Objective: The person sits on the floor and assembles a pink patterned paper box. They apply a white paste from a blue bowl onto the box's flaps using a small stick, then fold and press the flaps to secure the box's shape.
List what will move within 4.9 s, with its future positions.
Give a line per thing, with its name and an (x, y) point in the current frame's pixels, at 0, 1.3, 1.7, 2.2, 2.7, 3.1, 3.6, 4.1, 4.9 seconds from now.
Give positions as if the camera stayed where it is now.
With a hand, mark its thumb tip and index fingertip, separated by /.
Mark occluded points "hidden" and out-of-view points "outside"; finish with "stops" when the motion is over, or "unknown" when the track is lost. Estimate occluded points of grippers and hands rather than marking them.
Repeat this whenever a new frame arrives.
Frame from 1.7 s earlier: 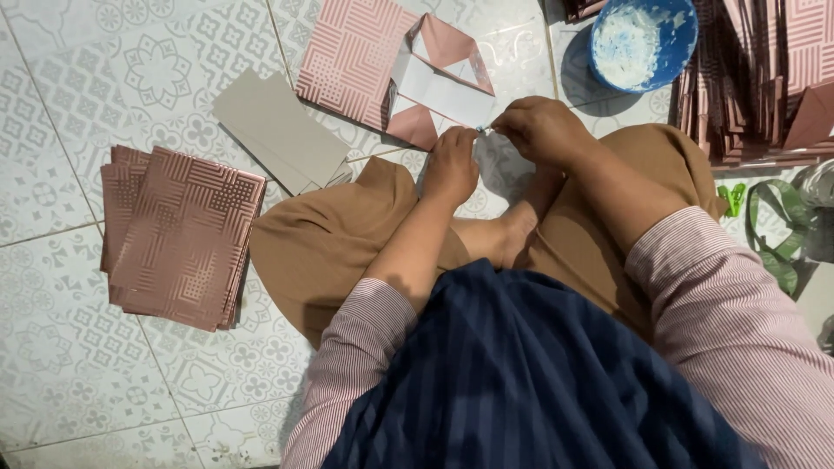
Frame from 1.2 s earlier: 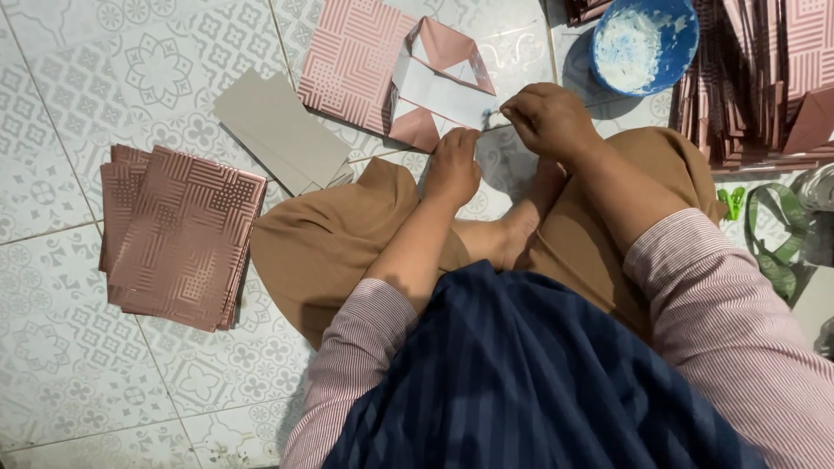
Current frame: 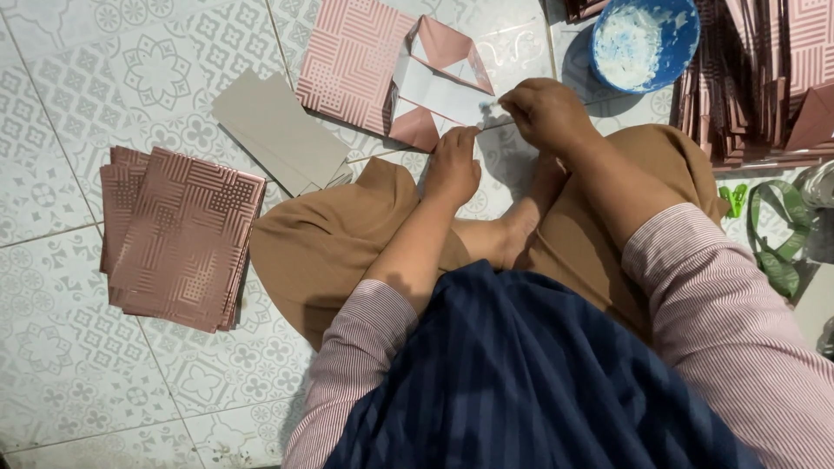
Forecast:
small paste stick: (494, 104) (492, 104) (492, 103) (493, 102) (494, 101) (493, 102) (493, 102) (495, 102) (594, 36)
left hand: (471, 162)/(477, 130) (472, 160)/(478, 132) (475, 161)/(478, 133) (477, 163)/(480, 135) (477, 162)/(481, 137) (478, 162)/(481, 140) (474, 159)/(481, 139) (475, 160)/(479, 147) (474, 162)/(478, 146)
right hand: (504, 103)/(505, 101) (505, 104)/(505, 103) (505, 102)/(504, 100) (510, 98)/(504, 99) (510, 97)/(507, 98) (510, 96)/(506, 98) (510, 96)/(508, 98) (511, 94)/(509, 99) (620, 28)/(610, 41)

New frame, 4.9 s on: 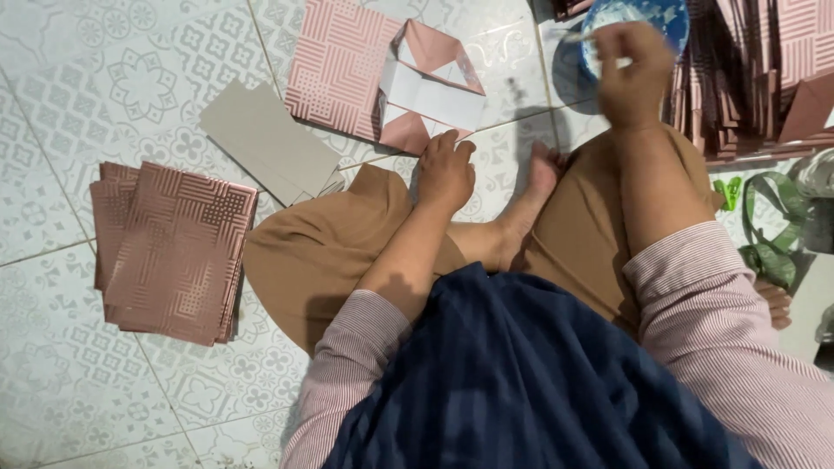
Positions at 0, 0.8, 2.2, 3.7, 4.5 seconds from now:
pink patterned paper box: (383, 78) (384, 77) (380, 85) (391, 77) (400, 91)
small paste stick: (582, 38) (624, 48) (491, 100) (643, 55) (494, 133)
left hand: (467, 165)/(471, 149) (466, 168)/(471, 149) (460, 161)/(465, 137) (437, 159)/(430, 139) (455, 164)/(452, 143)
right hand: (607, 30)/(598, 43) (642, 33)/(637, 50) (504, 101)/(502, 97) (651, 50)/(647, 55) (505, 133)/(507, 130)

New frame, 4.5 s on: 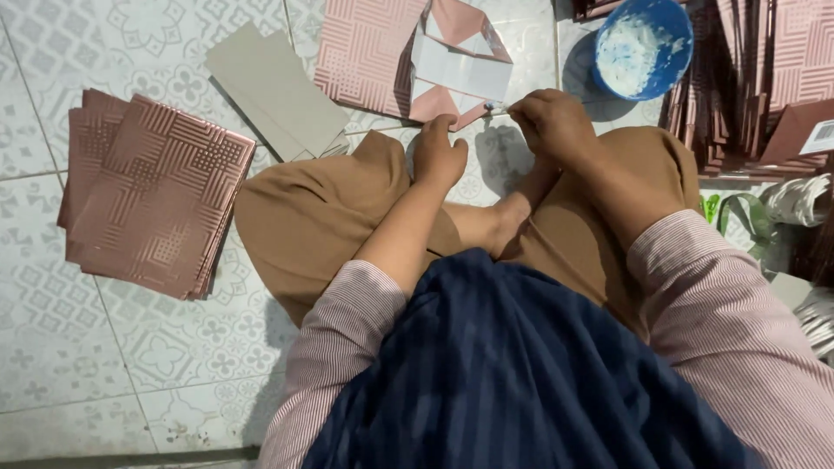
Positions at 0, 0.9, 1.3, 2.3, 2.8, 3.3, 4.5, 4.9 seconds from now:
pink patterned paper box: (410, 59) (409, 59) (409, 58) (408, 54) (410, 56) (408, 54) (408, 59) (387, 32)
small paste stick: (500, 111) (501, 105) (476, 127) (650, 44) (651, 66) (676, 73) hidden hidden
left hand: (455, 142)/(455, 121) (459, 142)/(452, 121) (458, 140)/(452, 120) (448, 143)/(457, 123) (460, 138)/(453, 100) (463, 136)/(445, 96) (441, 148)/(445, 111) (420, 115)/(415, 82)
right hand: (511, 112)/(513, 110) (511, 114)/(512, 114) (489, 138)/(492, 139) (671, 52)/(660, 54) (665, 66)/(652, 66) (666, 75)/(696, 50) (654, 75)/(686, 32) (574, 87)/(574, 52)

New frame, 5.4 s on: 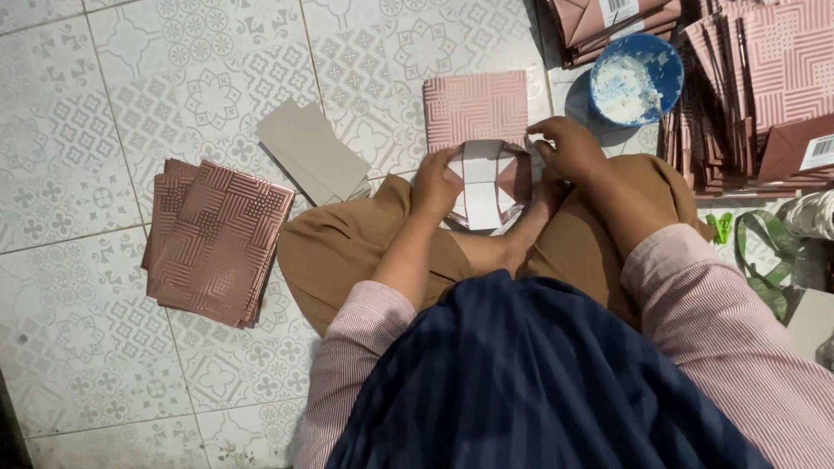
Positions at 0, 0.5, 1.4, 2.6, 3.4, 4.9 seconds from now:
pink patterned paper box: (478, 146) (475, 136) (475, 137) (477, 128) stops
left hand: (455, 178)/(454, 152) (452, 181)/(465, 175) (452, 193)/(467, 172) (459, 187)/(458, 152) (453, 174)/(455, 156) (422, 146)/(404, 132)
right hand: (537, 142)/(529, 130) (515, 164)/(513, 162) (491, 158)/(497, 155) (510, 178)/(501, 150) (495, 195)/(486, 181) (484, 119)/(492, 91)

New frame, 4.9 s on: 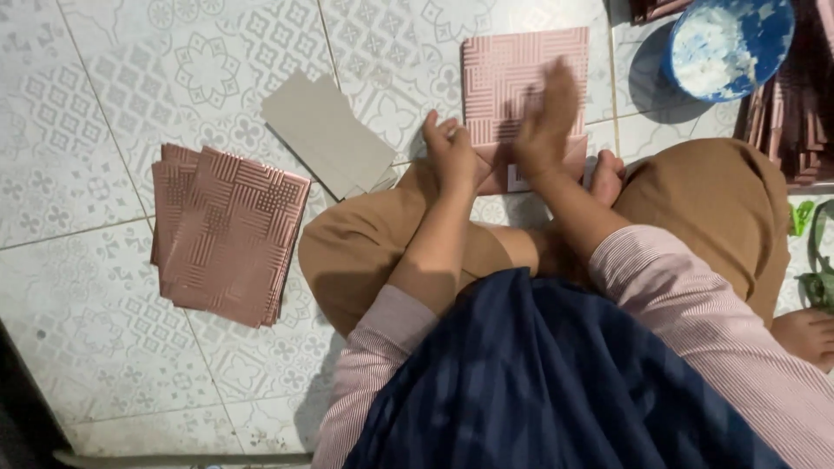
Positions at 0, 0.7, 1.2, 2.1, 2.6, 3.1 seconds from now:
left hand: (456, 131)/(434, 112) (451, 108)/(428, 87) (466, 113)/(449, 93) (480, 109)/(473, 92) (482, 103)/(474, 86) (488, 104)/(479, 86)
right hand: (534, 101)/(547, 65) (449, 135)/(488, 79) (494, 127)/(520, 79) (541, 95)/(572, 58) (563, 89)/(616, 56) (482, 131)/(498, 88)

